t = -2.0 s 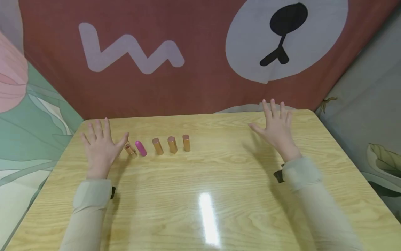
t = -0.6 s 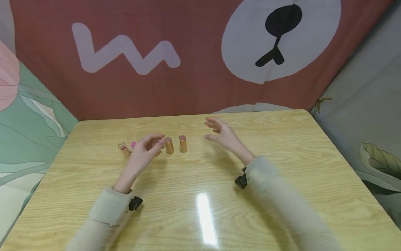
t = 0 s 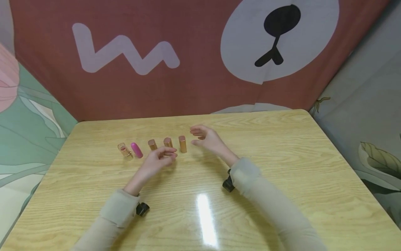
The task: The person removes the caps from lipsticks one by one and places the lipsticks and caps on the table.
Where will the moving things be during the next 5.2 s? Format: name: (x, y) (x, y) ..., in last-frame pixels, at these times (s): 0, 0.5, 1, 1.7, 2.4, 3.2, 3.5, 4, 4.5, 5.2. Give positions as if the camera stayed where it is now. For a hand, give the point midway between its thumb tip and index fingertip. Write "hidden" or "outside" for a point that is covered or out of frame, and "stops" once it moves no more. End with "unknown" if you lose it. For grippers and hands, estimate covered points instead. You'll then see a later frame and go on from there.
gold lipstick: (183, 147) (183, 147) (184, 148) (196, 147) (206, 144) (204, 147) stops
gold lipstick cap: (182, 139) (182, 139) (183, 139) (198, 136) (208, 133) (207, 135) (209, 135) (211, 136) (212, 136) (215, 132)
left hand: (176, 154) (178, 156) (180, 155) (191, 148) (206, 145) stops
right hand: (192, 135) (185, 139) (183, 140) (199, 135) (209, 132) (209, 133) (211, 134) (213, 135) (214, 135) (218, 131)

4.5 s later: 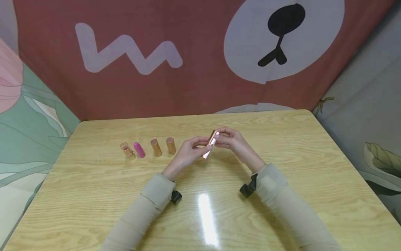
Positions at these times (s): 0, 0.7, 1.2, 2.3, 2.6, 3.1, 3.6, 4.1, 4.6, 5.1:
gold lipstick cap: (215, 136) (218, 132) (221, 131) (236, 133) (239, 133) (241, 137) (243, 140) (245, 141) stops
right hand: (216, 135) (220, 131) (224, 129) (238, 131) (240, 132) (243, 135) (245, 138) stops

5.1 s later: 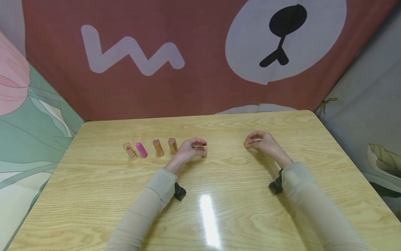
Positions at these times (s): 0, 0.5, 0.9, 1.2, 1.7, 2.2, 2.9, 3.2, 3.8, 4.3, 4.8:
gold lipstick: (174, 149) (174, 149) (174, 149) (174, 149) (174, 149) (174, 149) (174, 149) (175, 149) (180, 147) (184, 144) (187, 145)
gold lipstick cap: (172, 142) (172, 142) (172, 142) (172, 142) (172, 142) (172, 142) (172, 142) (174, 142) (177, 138) (179, 134) (183, 133)
left hand: (209, 149) (204, 144) (197, 142) (189, 138) (175, 134) (175, 136) (176, 140) (179, 141) (180, 137) (180, 132) (185, 132)
right hand: (248, 141) (248, 142) (248, 142) (249, 142) (249, 142) (249, 142) (249, 142) (249, 142) (249, 142) (255, 133) (245, 129)

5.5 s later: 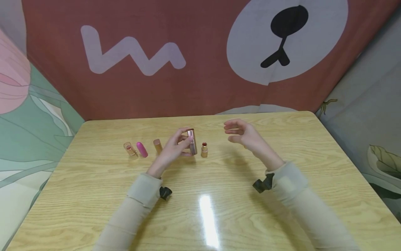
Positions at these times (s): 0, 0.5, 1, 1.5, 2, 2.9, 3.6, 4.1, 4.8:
gold lipstick: (192, 146) (199, 148) (204, 149) (206, 149) (207, 149) (205, 150) (204, 150) (205, 149) (193, 143)
gold lipstick cap: (191, 134) (201, 136) (206, 137) (209, 138) (210, 137) (209, 137) (209, 136) (212, 133) (230, 128)
left hand: (193, 133) (202, 142) (207, 144) (209, 147) (210, 148) (209, 146) (209, 146) (209, 144) (195, 139)
right hand: (228, 130) (221, 134) (213, 138) (212, 138) (214, 137) (212, 136) (213, 136) (215, 133) (234, 126)

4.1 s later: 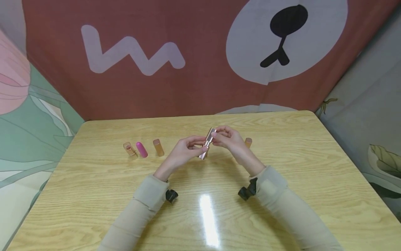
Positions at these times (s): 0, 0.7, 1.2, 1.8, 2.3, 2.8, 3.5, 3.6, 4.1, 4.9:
gold lipstick: (205, 149) (192, 142) (190, 146) stops
gold lipstick cap: (212, 133) (229, 128) (242, 128) (254, 131) (257, 132) (258, 134) (262, 135) (262, 136) (262, 138) (264, 140)
left hand: (209, 144) (194, 139) (192, 142) (195, 146) (195, 147) (195, 148) (187, 142) (185, 140) (170, 136) (156, 137)
right hand: (215, 133) (234, 126) (244, 126) (256, 127) (259, 130) (260, 131) (265, 132) (265, 133) (265, 135) (267, 138)

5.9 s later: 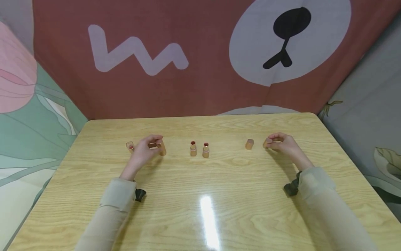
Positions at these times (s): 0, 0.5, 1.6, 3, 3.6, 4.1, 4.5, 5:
gold lipstick with cap: (162, 147) (162, 147) (176, 140) (208, 148) stops
left hand: (163, 143) (163, 143) (174, 135) (207, 140) (209, 139) (209, 139) stops
right hand: (269, 141) (268, 140) (248, 128) (211, 151) stops

